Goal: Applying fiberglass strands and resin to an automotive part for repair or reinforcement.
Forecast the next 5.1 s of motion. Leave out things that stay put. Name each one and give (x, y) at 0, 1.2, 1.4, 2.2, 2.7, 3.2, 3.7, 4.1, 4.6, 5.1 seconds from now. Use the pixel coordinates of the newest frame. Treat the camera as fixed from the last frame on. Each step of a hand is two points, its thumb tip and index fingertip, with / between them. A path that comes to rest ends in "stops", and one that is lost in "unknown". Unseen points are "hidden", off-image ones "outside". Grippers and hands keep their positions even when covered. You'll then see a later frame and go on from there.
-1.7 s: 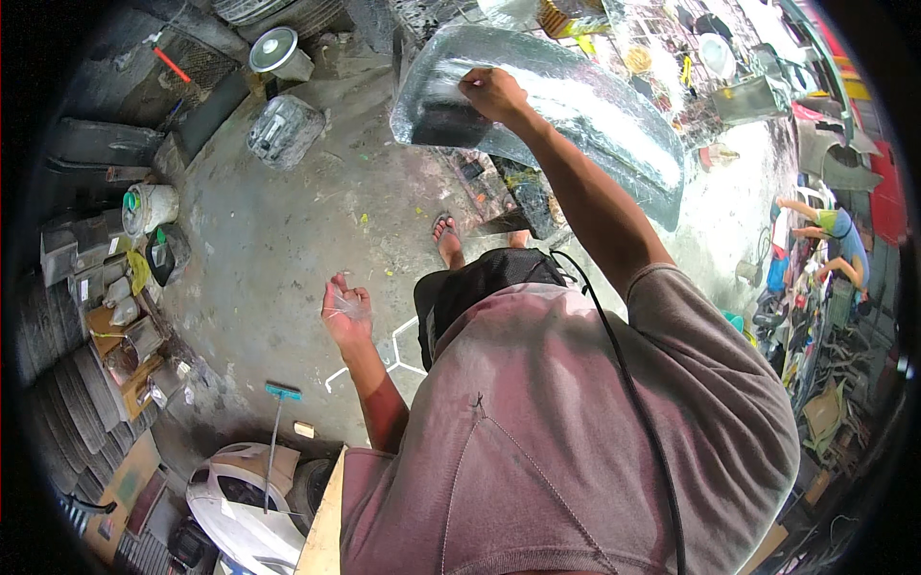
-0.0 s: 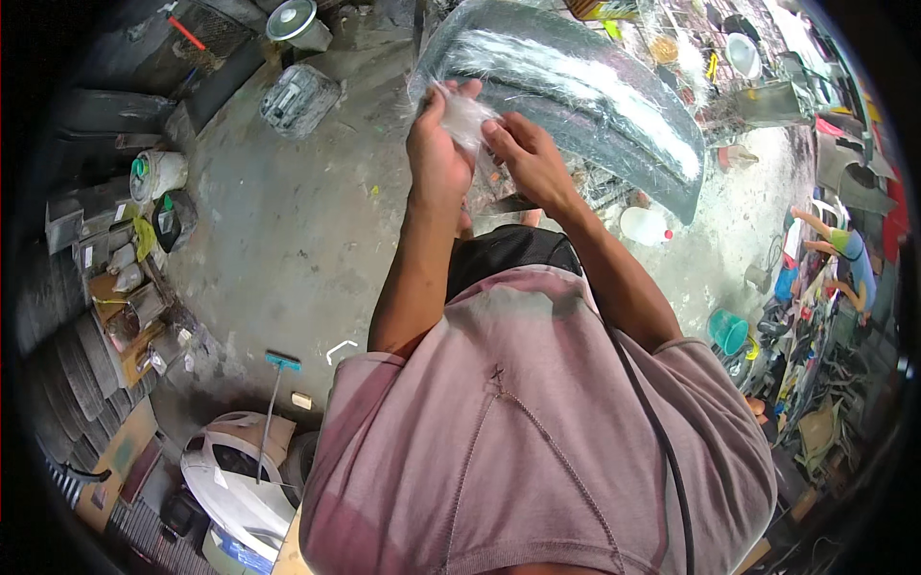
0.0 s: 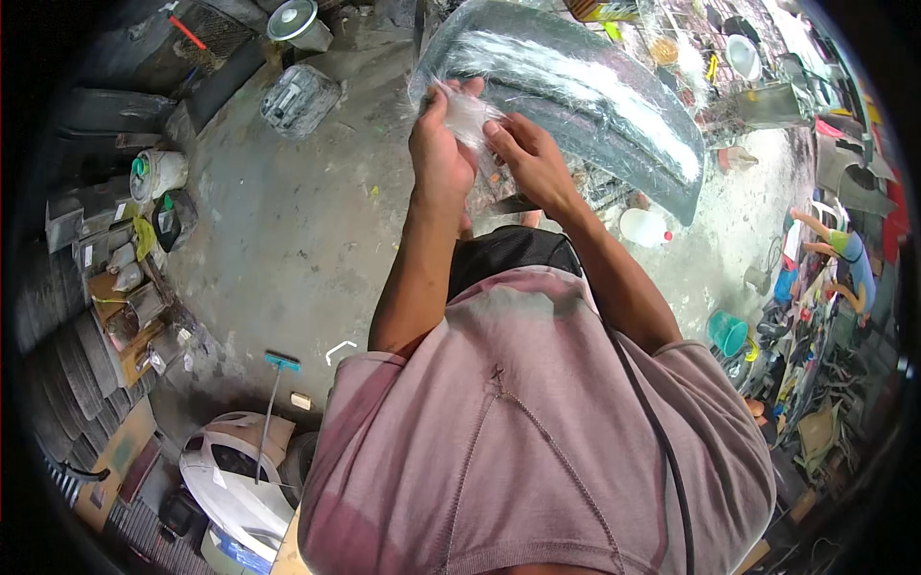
bundle of white fiberglass strands: (466, 119) (444, 136) (353, 164) (381, 239) (401, 231) (407, 169) (474, 141) (415, 106) (395, 142) (398, 130)
left hand: (433, 91)/(454, 86) (396, 100)/(399, 114) (339, 148)/(341, 163) (348, 207)/(359, 220) (371, 193)/(380, 211) (375, 136)/(396, 147) (447, 90)/(468, 102) (379, 81)/(417, 81) (357, 118)/(384, 121) (361, 112)/(392, 102)
right hand: (490, 128)/(489, 143) (486, 146)/(485, 142) (522, 96)/(523, 109) (510, 74)/(496, 60) (477, 77)/(475, 62) (476, 113)/(477, 98) (485, 143)/(487, 151) (511, 109)/(498, 125) (417, 166)/(432, 151) (459, 125)/(465, 117)

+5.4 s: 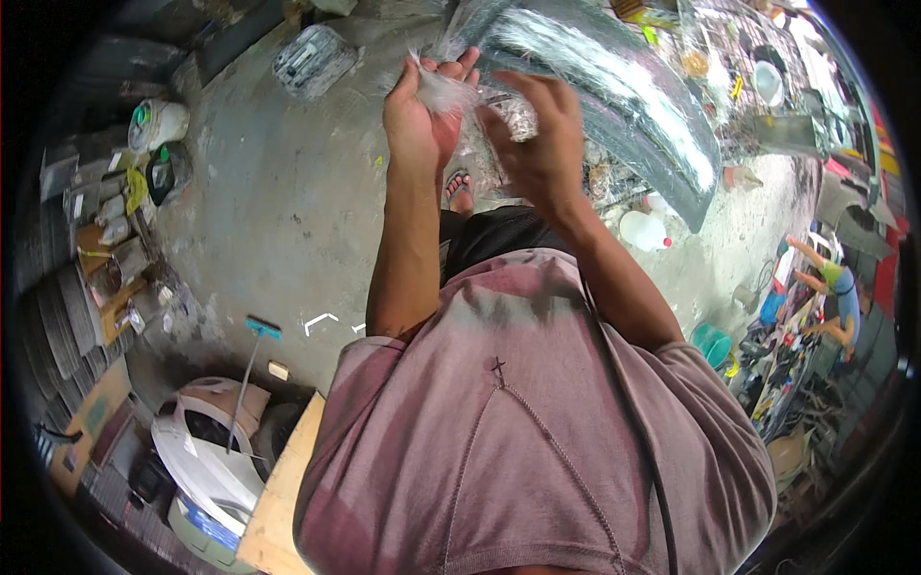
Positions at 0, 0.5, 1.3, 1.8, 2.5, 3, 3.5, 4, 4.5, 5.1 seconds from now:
bundle of white fiberglass strands: (442, 92) (460, 113) (450, 86) (383, 101) (465, 107) (340, 193) (375, 191) (414, 136) (444, 177) (546, 133)
left hand: (405, 62)/(438, 59) (445, 77)/(442, 80) (455, 66)/(487, 77) (399, 80)/(415, 84) (486, 98)/(496, 100) (331, 155)/(341, 148) (364, 155)/(376, 151) (402, 92)/(408, 111) (410, 130)/(435, 149) (515, 85)/(531, 93)
right hand: (485, 113)/(501, 80) (476, 117)/(474, 119) (481, 97)/(487, 120) (535, 109)/(521, 133) (532, 108)/(534, 101) (572, 69)/(586, 66) (570, 82)/(568, 62) (548, 107)/(544, 85) (547, 126)/(543, 96) (572, 136)/(561, 138)

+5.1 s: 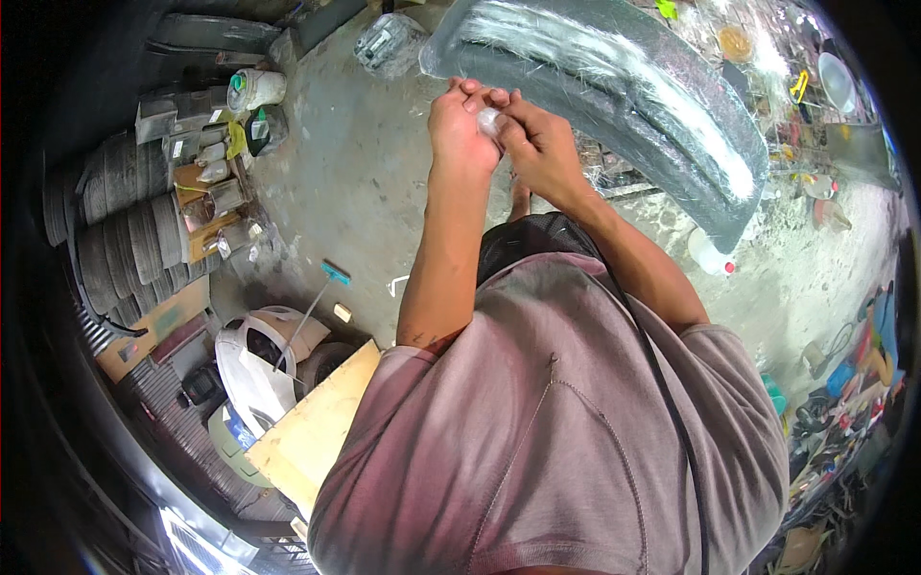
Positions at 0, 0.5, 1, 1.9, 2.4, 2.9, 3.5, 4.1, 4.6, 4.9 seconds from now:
bundle of white fiberglass strands: (488, 121) (460, 114) (476, 105) (455, 97) (471, 118) (508, 114) (481, 94) (392, 112) (466, 99) (464, 121)
left hand: (462, 78)/(470, 84) (425, 71)/(456, 83) (441, 83)/(441, 85) (438, 91)/(487, 77) (448, 82)/(477, 90) (498, 83)/(492, 82) (483, 74)/(520, 76) (381, 84)/(409, 97) (495, 88)/(496, 86) (488, 104)/(497, 101)
right hand: (507, 121)/(505, 124) (582, 127)/(575, 137) (513, 138)/(515, 127) (481, 118)/(486, 119) (499, 130)/(504, 140) (524, 118)/(524, 135) (549, 110)/(549, 119) (547, 123)/(544, 138) (533, 106)/(536, 105) (553, 103)/(552, 107)

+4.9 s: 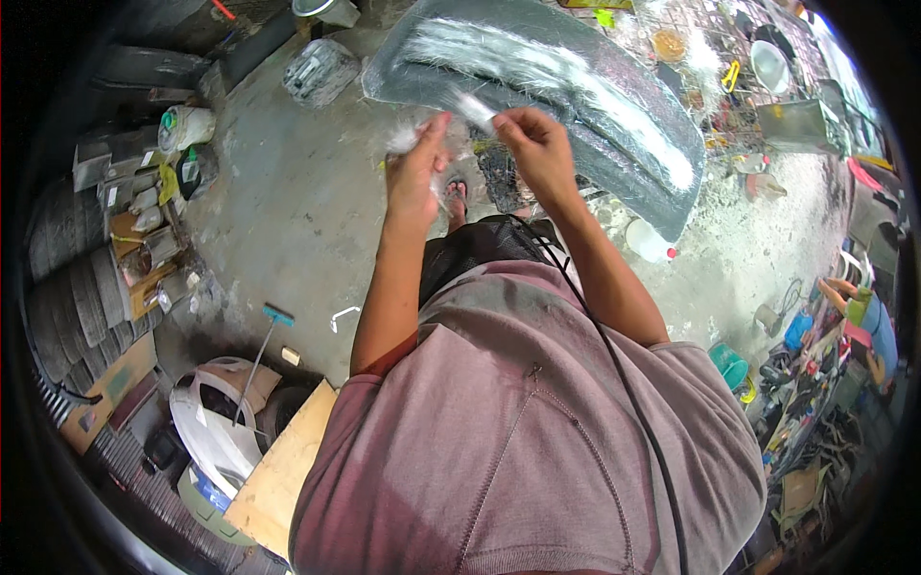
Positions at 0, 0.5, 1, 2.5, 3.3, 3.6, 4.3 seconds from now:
bundle of white fiberglass strands: (412, 144) (353, 208) (370, 169) (368, 99) (368, 100) (362, 99) (419, 110)
left hand: (437, 124)/(444, 121) (361, 179)/(375, 176) (360, 127)/(371, 141) (346, 63)/(375, 67) (350, 63)/(382, 67) (355, 63)/(384, 76) (414, 73)/(445, 91)
right hand: (501, 118)/(500, 123) (542, 75)/(555, 66) (547, 84)/(540, 61) (388, 116)/(419, 94) (388, 117)/(397, 84) (387, 113)/(400, 120) (477, 135)/(475, 146)

